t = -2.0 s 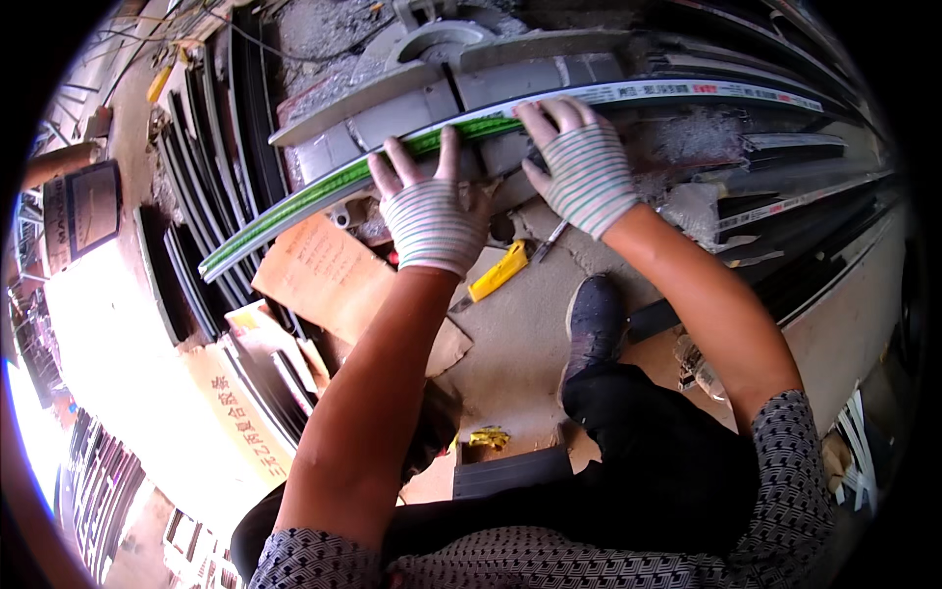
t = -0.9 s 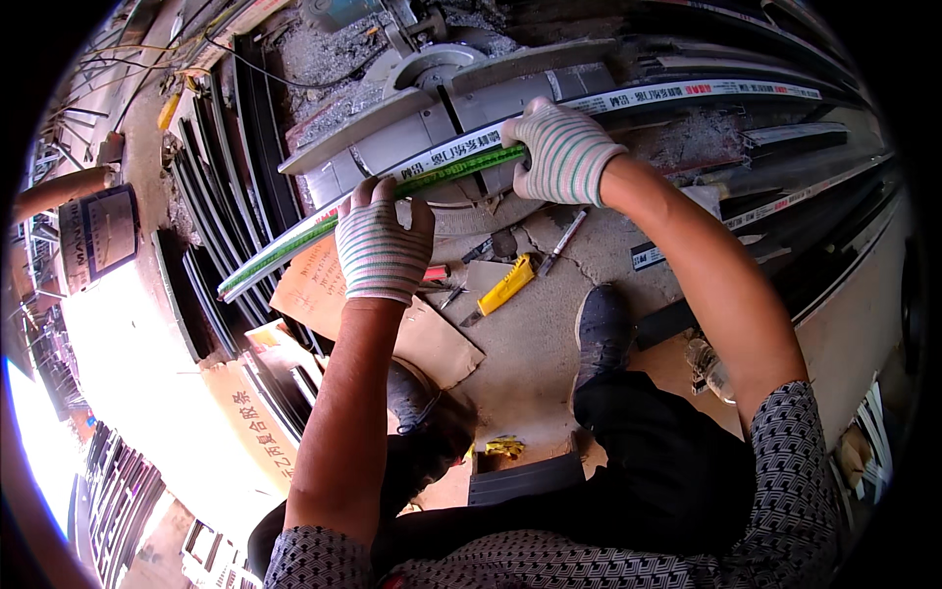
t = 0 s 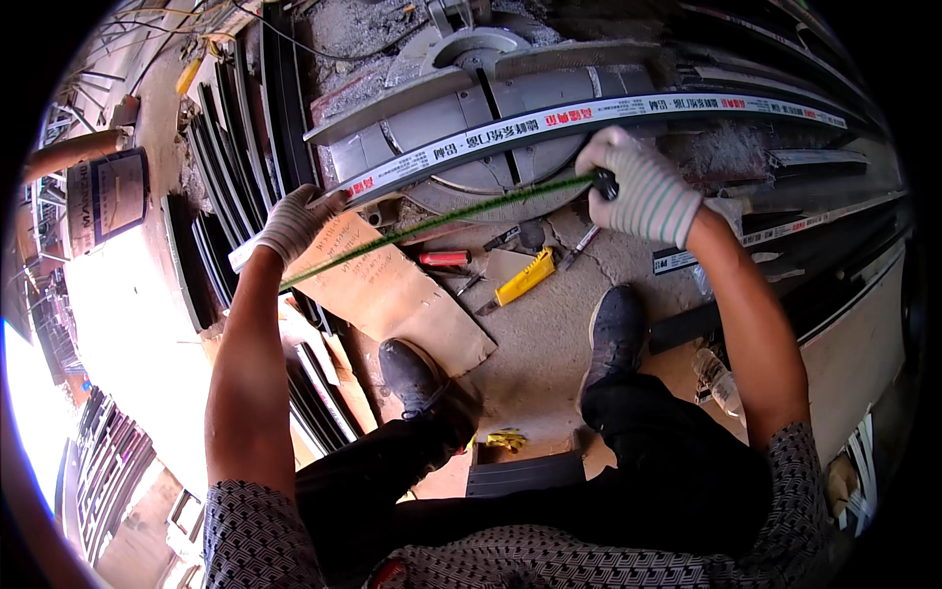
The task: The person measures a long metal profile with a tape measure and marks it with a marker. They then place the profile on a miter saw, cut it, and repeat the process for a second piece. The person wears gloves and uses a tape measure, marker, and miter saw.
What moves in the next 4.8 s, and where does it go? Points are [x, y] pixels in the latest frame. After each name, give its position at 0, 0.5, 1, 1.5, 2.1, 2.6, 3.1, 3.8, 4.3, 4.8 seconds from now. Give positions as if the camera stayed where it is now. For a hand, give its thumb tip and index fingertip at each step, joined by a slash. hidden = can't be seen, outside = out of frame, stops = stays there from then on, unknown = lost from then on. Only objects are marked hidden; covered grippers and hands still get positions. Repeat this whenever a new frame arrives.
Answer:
black metal profile with white printed film: [508, 134] [511, 133] [530, 128] [521, 118] [506, 97] [505, 97] [500, 98] [501, 100] [495, 97] [489, 98]
black tape measure with green blade: [603, 183] [607, 293] [614, 279] stops
miter saw with teal handle: [468, 29] [468, 29] [468, 29] [468, 29] [468, 29] [468, 29] [468, 29] [468, 29] [468, 29] outside
left hand: [347, 197]/[330, 201] [352, 194]/[334, 203] [349, 194]/[330, 205] [354, 182]/[333, 186] [357, 154]/[335, 144] [359, 157]/[336, 142] [361, 159]/[336, 144] [365, 158]/[345, 143] stops
right hand: [597, 194]/[590, 171] [603, 302]/[599, 282] [703, 105]/[699, 119] [704, 93]/[705, 97] [708, 75]/[707, 79] [709, 77]/[707, 81] [710, 77]/[707, 81] [722, 87]/[715, 89] unknown

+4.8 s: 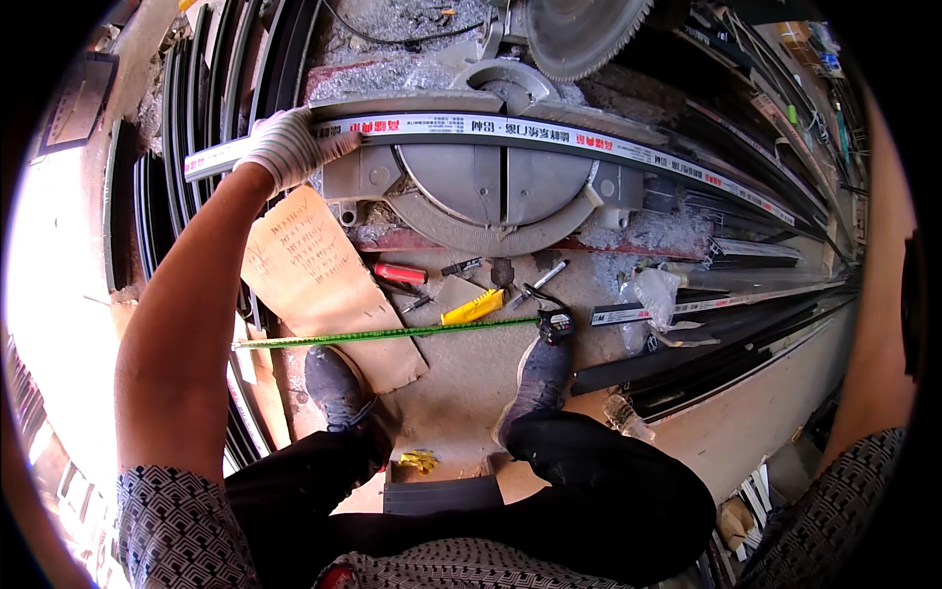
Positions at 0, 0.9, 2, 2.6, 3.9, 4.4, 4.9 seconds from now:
black metal profile with white printed film: [493, 130] [478, 130] [469, 128] [466, 128] [458, 128] [452, 127] [448, 128]
miter saw with teal handle: [581, 29] [629, 151] [632, 150] [637, 150] [643, 147] [637, 142] [630, 146]

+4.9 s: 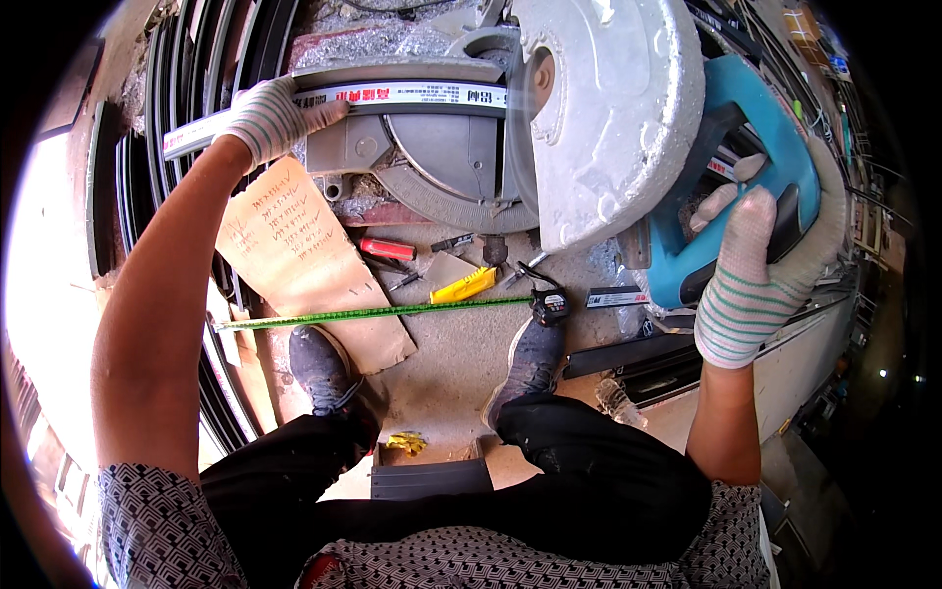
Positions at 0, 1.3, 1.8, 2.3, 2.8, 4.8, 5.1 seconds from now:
black metal profile with white printed film: [442, 97] [354, 101] [345, 99] [345, 100] [335, 99] [246, 249] [260, 331]
miter saw with teal handle: [640, 121] [642, 118] [640, 116] [647, 117] [732, 179] hidden [687, 88]
left hand: [351, 116]/[317, 95] [352, 115]/[314, 97] [350, 117]/[312, 98] [348, 115]/[308, 99] [332, 112]/[312, 94] [235, 285]/[188, 251] [241, 379]/[172, 332]
right hand: [760, 185]/[808, 140] [751, 185]/[803, 147] [743, 191]/[797, 151] [736, 197]/[793, 153] [704, 202]/[772, 168] unknown

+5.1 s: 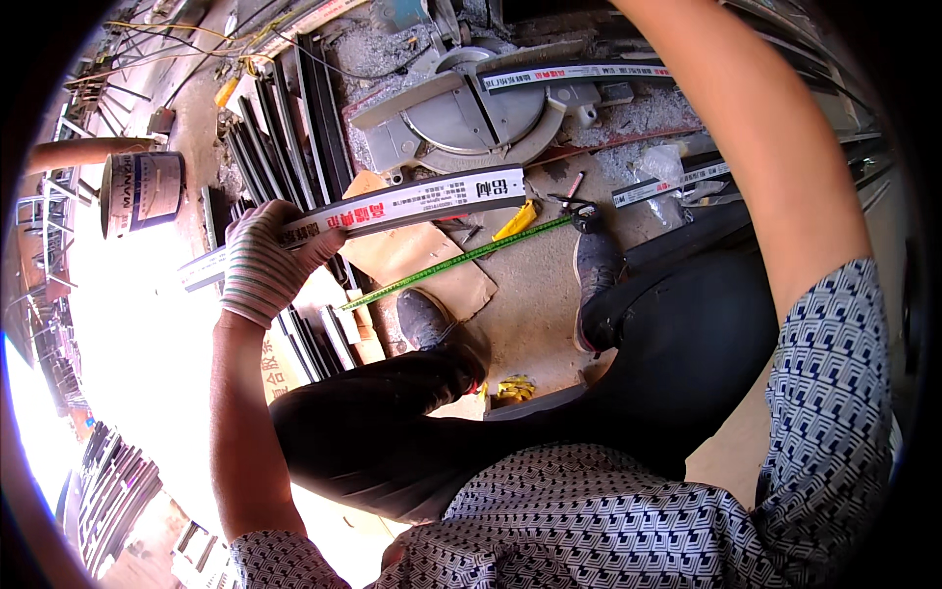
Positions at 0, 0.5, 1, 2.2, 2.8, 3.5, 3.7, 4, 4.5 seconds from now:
black metal profile with white printed film: [346, 219] [348, 243] [323, 194] [300, 199] [231, 203] [200, 266] [181, 265] [182, 271] [220, 259]
black tape measure with green blade: [586, 218] [586, 218] [586, 218] [572, 224] [609, 189] [631, 159] [630, 154] [630, 152] [636, 140]
miter saw with teal handle: [456, 29] outside stops
left hand: [336, 244]/[297, 234] [368, 254]/[328, 237] [301, 240]/[334, 236] [245, 198]/[287, 174] [210, 209]/[270, 165] [190, 285]/[238, 226] [186, 288]/[230, 239] [181, 287]/[216, 226] [147, 303]/[184, 236]
right hand: outside [459, 247]/[454, 187] [461, 236]/[469, 155] [581, 238]/[571, 212] [618, 207]/[607, 179] [632, 189]/[605, 138] [629, 185]/[604, 136] [633, 178]/[609, 133] [630, 160]/[604, 108]

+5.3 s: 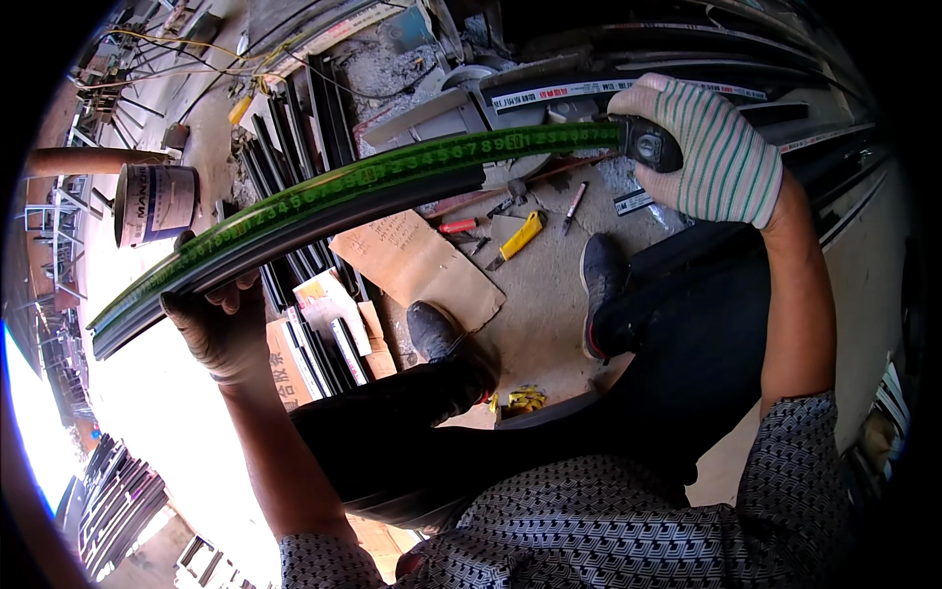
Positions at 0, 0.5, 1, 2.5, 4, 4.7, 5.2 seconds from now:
black metal profile with white printed film: [272, 243] [278, 238] [278, 238] [278, 238] [282, 236] [277, 219] [284, 212]
black tape measure with green blade: [651, 144] [656, 143] [658, 142] [658, 141] [651, 139] [600, 160] [569, 245]
left hand: [159, 298]/[194, 240] [159, 302]/[196, 240] [157, 304]/[192, 235] [159, 304]/[192, 236] [163, 299]/[197, 238] [165, 294]/[201, 219] [175, 281]/[218, 215]
right hand: [641, 153]/[620, 102] [643, 154]/[623, 98] [645, 155]/[624, 97] [645, 154]/[624, 95] [645, 154]/[625, 100] [618, 172]/[600, 137] [597, 256]/[586, 236]

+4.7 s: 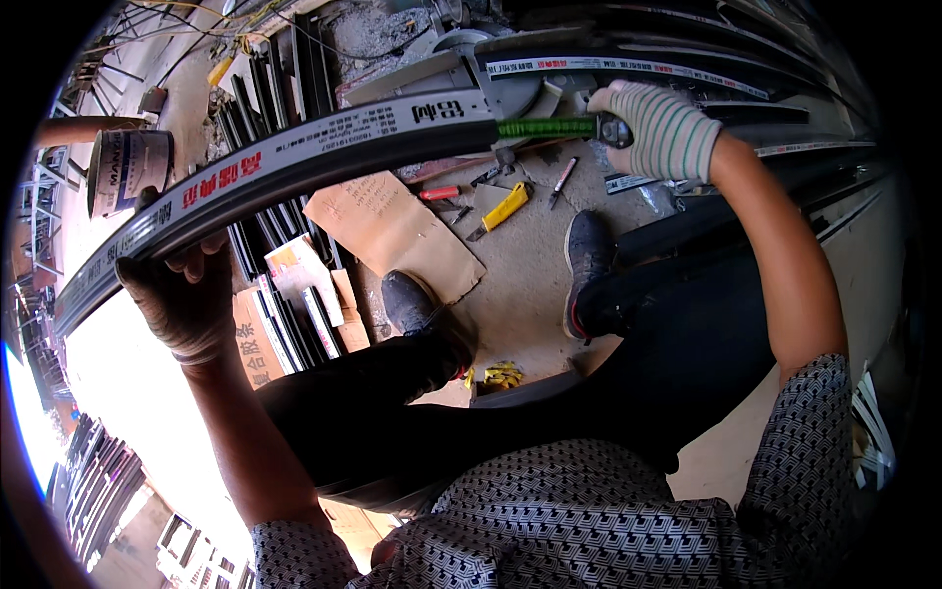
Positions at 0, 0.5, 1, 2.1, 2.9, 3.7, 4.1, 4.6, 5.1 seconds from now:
black metal profile with white printed film: [243, 177] [252, 169] [259, 155] [252, 140] [209, 172] [280, 153] [291, 149] [280, 155] [281, 155]
black tape measure with green blade: [612, 130] [560, 219] [554, 215] [549, 198] stops
white marker pen: [564, 178] [564, 178] [564, 178] [571, 156] outside hidden outside outside hidden
left hand: [117, 266]/[161, 179] [129, 251]/[179, 175] [142, 220]/[191, 164] [168, 184]/[212, 133] [217, 169]/[254, 106] [260, 193]/[296, 106] [264, 185]/[295, 103] [249, 203]/[284, 108] [257, 197]/[280, 108]
right hand: [618, 148]/[601, 111] [582, 233]/[572, 212] [547, 217]/[560, 211] [568, 153]/[571, 162] outside [487, 42]/[475, 3] [477, 79]/[453, 47] [471, 55]/[459, 36] [490, 38]/[482, 16]

